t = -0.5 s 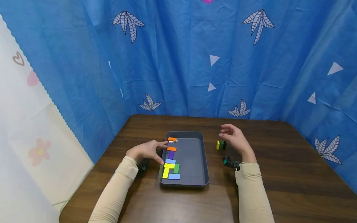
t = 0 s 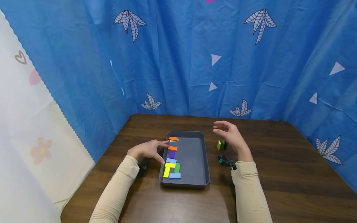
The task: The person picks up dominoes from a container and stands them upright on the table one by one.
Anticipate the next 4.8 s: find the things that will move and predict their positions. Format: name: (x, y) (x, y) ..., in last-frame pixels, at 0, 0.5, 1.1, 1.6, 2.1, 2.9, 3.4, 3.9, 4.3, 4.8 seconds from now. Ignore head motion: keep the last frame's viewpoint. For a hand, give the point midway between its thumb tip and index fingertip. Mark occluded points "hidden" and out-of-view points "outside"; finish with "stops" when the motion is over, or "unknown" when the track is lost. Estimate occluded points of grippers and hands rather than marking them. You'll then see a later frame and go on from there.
right hand: (214, 127) (195, 127) (180, 129) (177, 134) (176, 137) (176, 140) (175, 141) (176, 141) (176, 141) (177, 135)

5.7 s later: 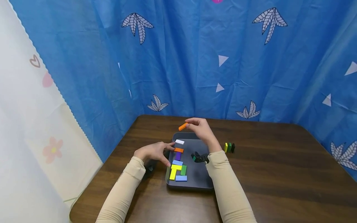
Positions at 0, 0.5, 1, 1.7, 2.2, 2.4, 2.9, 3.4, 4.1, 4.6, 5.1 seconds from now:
orange domino: (183, 126) (191, 129) (197, 131) (219, 132) (231, 135) (234, 136) (240, 139) (240, 143) (238, 146) stops
right hand: (185, 124) (192, 126) (199, 129) (221, 129) (232, 131) (235, 132) (241, 135) (241, 139) (239, 143) stops

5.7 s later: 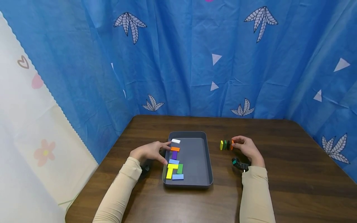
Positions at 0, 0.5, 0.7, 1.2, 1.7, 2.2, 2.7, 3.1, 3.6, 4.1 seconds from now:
right hand: (233, 143) (234, 142) (234, 137) (213, 127) (191, 129) (179, 132) (177, 138) (178, 141) (177, 142) (177, 145)

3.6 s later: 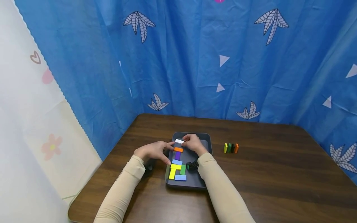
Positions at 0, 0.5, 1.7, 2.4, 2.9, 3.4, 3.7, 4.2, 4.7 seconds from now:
white domino: (180, 141) (179, 141) (181, 140) (182, 138) (184, 141) (183, 136) (185, 131) (194, 130) (204, 130)
right hand: (181, 143) (181, 145) (183, 144) (184, 140) (184, 140) (184, 133) (186, 128) (194, 126) (205, 126)

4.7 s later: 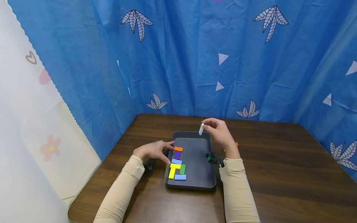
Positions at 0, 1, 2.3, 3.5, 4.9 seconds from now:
white domino: (201, 129) (236, 131) (242, 144) (240, 147) (240, 147)
right hand: (203, 125) (239, 127) (245, 141) (242, 145) (230, 130)

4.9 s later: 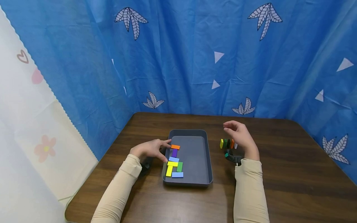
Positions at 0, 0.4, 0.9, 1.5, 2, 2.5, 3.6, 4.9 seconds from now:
orange domino: (175, 147) (175, 147) (175, 147) (175, 147) (175, 147) (175, 147) (175, 147) (178, 139)
right hand: (226, 127) (208, 126) (185, 132) (177, 141) (176, 146) (176, 149) (177, 149) (180, 140)

